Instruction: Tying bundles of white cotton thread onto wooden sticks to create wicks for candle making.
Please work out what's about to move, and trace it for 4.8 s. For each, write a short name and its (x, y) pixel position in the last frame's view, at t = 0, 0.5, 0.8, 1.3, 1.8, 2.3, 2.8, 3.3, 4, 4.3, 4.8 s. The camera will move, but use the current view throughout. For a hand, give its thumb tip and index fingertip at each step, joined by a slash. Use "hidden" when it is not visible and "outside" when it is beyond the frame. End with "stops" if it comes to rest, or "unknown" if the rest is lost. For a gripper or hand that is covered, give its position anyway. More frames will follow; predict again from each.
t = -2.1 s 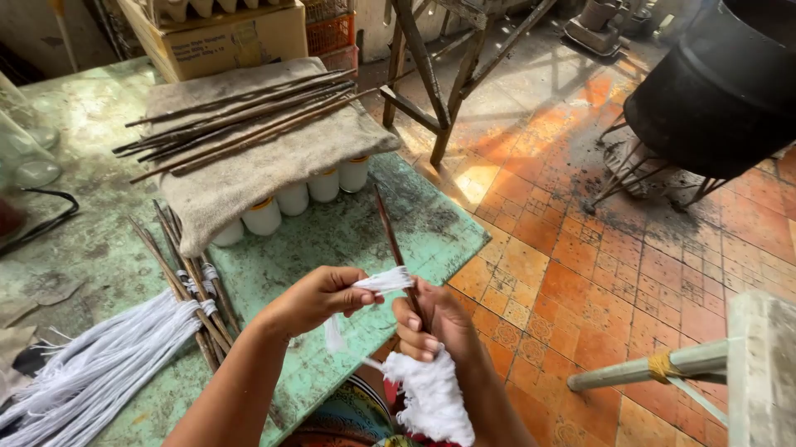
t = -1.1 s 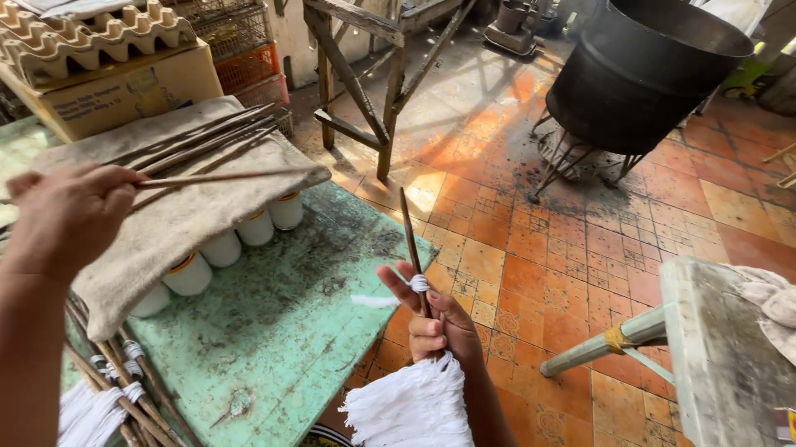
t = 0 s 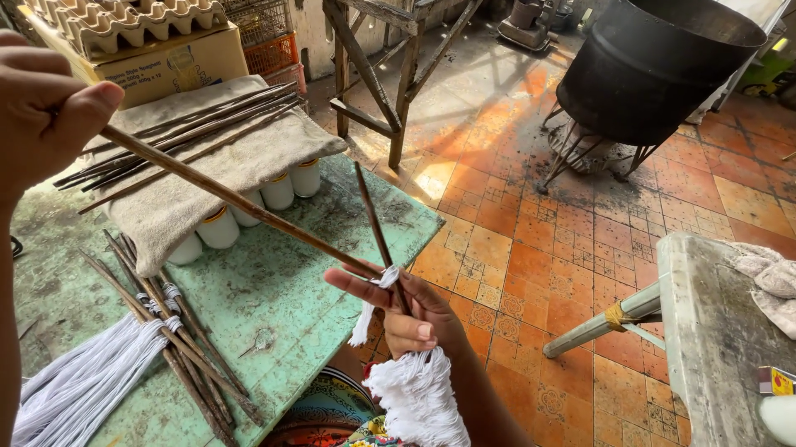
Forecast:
dark wooden stick: (400, 298) (366, 312) (402, 296) (408, 308) (349, 320) (351, 271) (378, 266) (390, 253) (389, 248) (381, 259) (388, 248)
large white thread bundle: (419, 395) (410, 397) (392, 388) (405, 376) (387, 393) (366, 309) (384, 345) (393, 321) (400, 331) stops
light brown wooden stick: (205, 184) (257, 262) outside (170, 341) (164, 321) stops
small white thread bundle: (371, 304) (307, 222) outside (64, 386) (93, 374) stops
left hand: (116, 83)/(81, 139) (258, 272)/(282, 267) outside (167, 342)/(156, 327) (312, 244)/(332, 275) (331, 241)/(351, 250) (360, 288)/(366, 288) (363, 279)/(368, 271) (374, 282)/(375, 285) (339, 244)/(347, 249) (376, 280)/(374, 287)
right hand: (404, 273)/(345, 264) (384, 285)/(340, 248) (389, 272)/(365, 232) (393, 266)/(374, 234) (351, 299)/(345, 285) (371, 315)/(368, 261) (386, 284)/(380, 275) (396, 279)/(386, 270) (388, 284)/(384, 282) (382, 294)/(376, 285) (391, 287)/(382, 276)

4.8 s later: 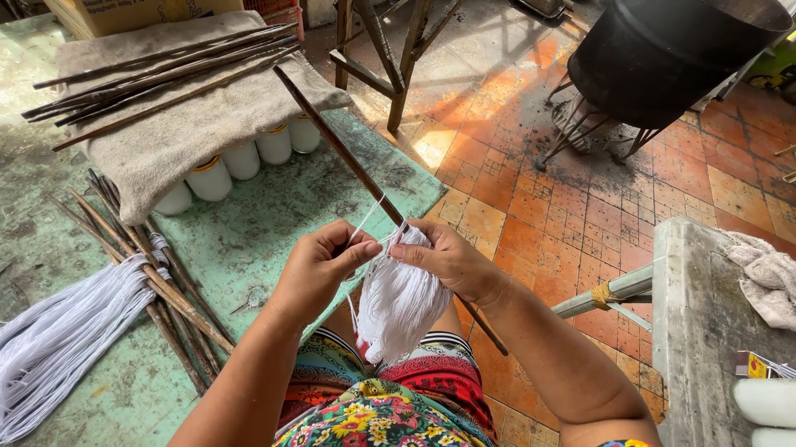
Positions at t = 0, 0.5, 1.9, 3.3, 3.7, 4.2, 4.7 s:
dark wooden stick: (391, 211) (393, 205) (379, 213) (383, 191) (380, 192) (376, 186) (362, 198)
large white thread bundle: (400, 298) (400, 291) (399, 290) (391, 281) (395, 278) (387, 273) (381, 280)
left hand: (377, 244)/(373, 251) (392, 255)/(382, 243) (392, 239)/(384, 227) (350, 211)/(361, 215) (355, 214)/(359, 219) (368, 225)/(363, 229) (358, 224)/(357, 220)
right hand: (391, 252)/(383, 240) (394, 244)/(390, 237) (381, 241)/(375, 241) (382, 222)/(381, 221) (386, 224)/(381, 225) (374, 215)/(371, 220) (373, 215)/(369, 216)

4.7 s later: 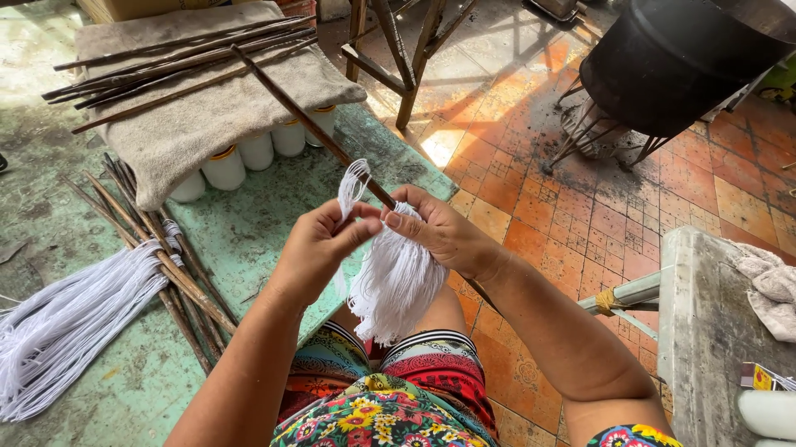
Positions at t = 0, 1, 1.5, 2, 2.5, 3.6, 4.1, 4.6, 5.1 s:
dark wooden stick: (379, 194) (345, 163) (348, 169) (337, 173) (318, 201) (299, 197) (303, 198) (309, 197) (312, 196)
large white thread bundle: (396, 276) (375, 235) (381, 241) (369, 243) (362, 262) (340, 259) stops
small white thread bundle: (350, 196) (315, 175) (313, 175) (307, 182) (292, 212) (260, 207) (267, 203) (275, 209) (278, 207)
left hand: (375, 219)/(373, 215) (356, 203)/(347, 196) (330, 181)/(328, 181) (345, 200)/(336, 200) (345, 228)/(337, 218) (289, 214)/(293, 212) (301, 216)/(300, 221) (315, 228)/(308, 224) (308, 222)/(304, 220)
right hand: (390, 210)/(385, 212) (351, 187)/(355, 189) (357, 197)/(359, 195) (344, 195)/(346, 197) (342, 222)/(337, 205) (305, 218)/(310, 222) (315, 214)/(317, 213) stops

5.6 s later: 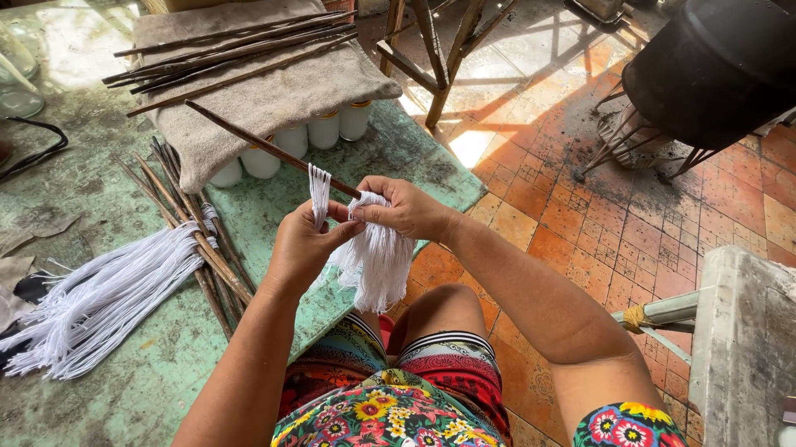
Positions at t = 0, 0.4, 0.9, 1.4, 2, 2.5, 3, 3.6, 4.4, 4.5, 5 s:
dark wooden stick: (346, 189) (351, 185) (353, 186) (367, 217) (398, 256) (385, 228) (387, 233) (376, 228) (382, 230) stops
large white thread bundle: (376, 255) (374, 252) (377, 253) (373, 271) (374, 275) (371, 268) (374, 272) (368, 282) stops
light brown wooden stick: (243, 76) (243, 76) (243, 76) (243, 76) (243, 76) (248, 93) (67, 65) (122, 44) (72, 29) (87, 30) (132, 15)
small white thread bundle: (320, 199) (314, 190) (313, 190) (301, 201) (311, 172) (350, 182) (341, 187) (332, 195) (340, 193) (332, 192) (339, 193)
left hand: (363, 225)/(349, 216) (336, 195)/(343, 201) (345, 204)/(337, 203) (298, 148)/(326, 174) (290, 165)/(295, 175) (240, 105)/(234, 100) (89, 61)/(68, 55) (190, 76)/(183, 70) (78, 32)/(84, 25) (130, 45)/(134, 52) (197, 53)/(198, 60)
right hand: (354, 211)/(358, 209) (355, 208)/(356, 206) (355, 208)/(359, 210) (352, 204)/(345, 218) (359, 184)/(348, 181) (371, 188)/(358, 150) (369, 184)/(340, 152) (361, 180)/(314, 166) (368, 179)/(320, 165) stops

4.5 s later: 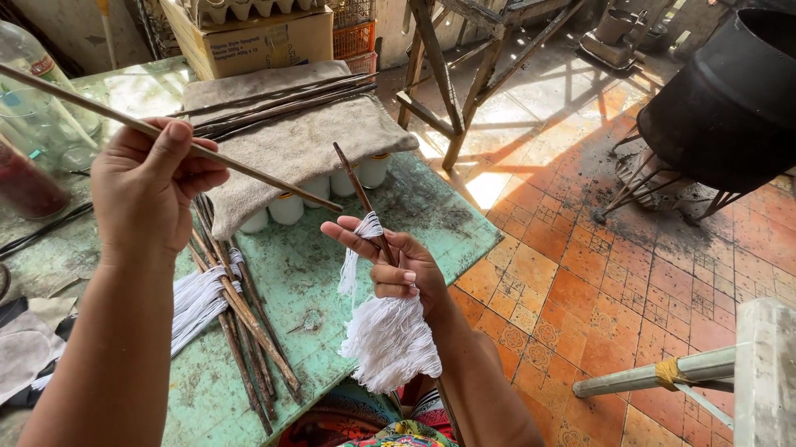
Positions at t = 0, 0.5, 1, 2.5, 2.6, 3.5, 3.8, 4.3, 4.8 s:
dark wooden stick: (400, 286) (401, 285) (407, 285) (433, 299) (436, 302) (336, 219) (342, 199) (330, 214) (337, 222)
large white thread bundle: (389, 339) (390, 339) (394, 340) (409, 321) (414, 306) (370, 273) (371, 233) (358, 287) (363, 290)
light brown wooden stick: (155, 133) (192, 120) (211, 132) outside outside (194, 309) stops
small white thread bundle: (354, 251) (360, 252) (354, 259) hidden hidden (120, 338) stops
left hand: (185, 126)/(187, 131) (240, 129)/(240, 134) (280, 163)/(281, 164) outside unknown
right hand: (388, 236)/(341, 222) (388, 232)/(341, 223) (404, 218)/(351, 211) (399, 215)/(383, 198) (402, 209)/(386, 193) (392, 270)/(387, 214) (369, 240)/(370, 201) (368, 235)/(341, 197) (352, 241)/(346, 234)

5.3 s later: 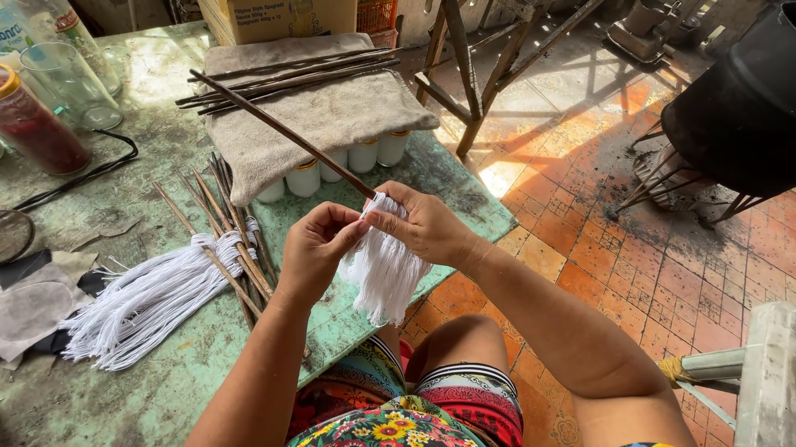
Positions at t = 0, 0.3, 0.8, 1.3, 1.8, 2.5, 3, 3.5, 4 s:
dark wooden stick: (366, 190) (368, 200) (375, 192) (380, 188) (383, 191) (379, 188) (387, 175) (376, 165) (375, 163)
large white thread bundle: (386, 261) (393, 267) (392, 263) (390, 265) (391, 265) (397, 267) (409, 246) (403, 252) (395, 249)
left hand: (365, 226)/(361, 220) (314, 184)/(327, 188) (373, 220)/(371, 216) (376, 224)/(371, 208) (375, 216)/(371, 212) (324, 188)/(333, 186) (374, 204)/(368, 201) (355, 184)/(356, 186) (364, 203)/(367, 192)
right hand: (373, 214)/(372, 208) (381, 218)/(378, 220) (383, 215)/(380, 213) (379, 212)/(380, 211) (378, 218)/(382, 217) (386, 197)/(380, 199) (391, 192)/(385, 187) (377, 197)/(376, 195) (379, 195)/(376, 188)

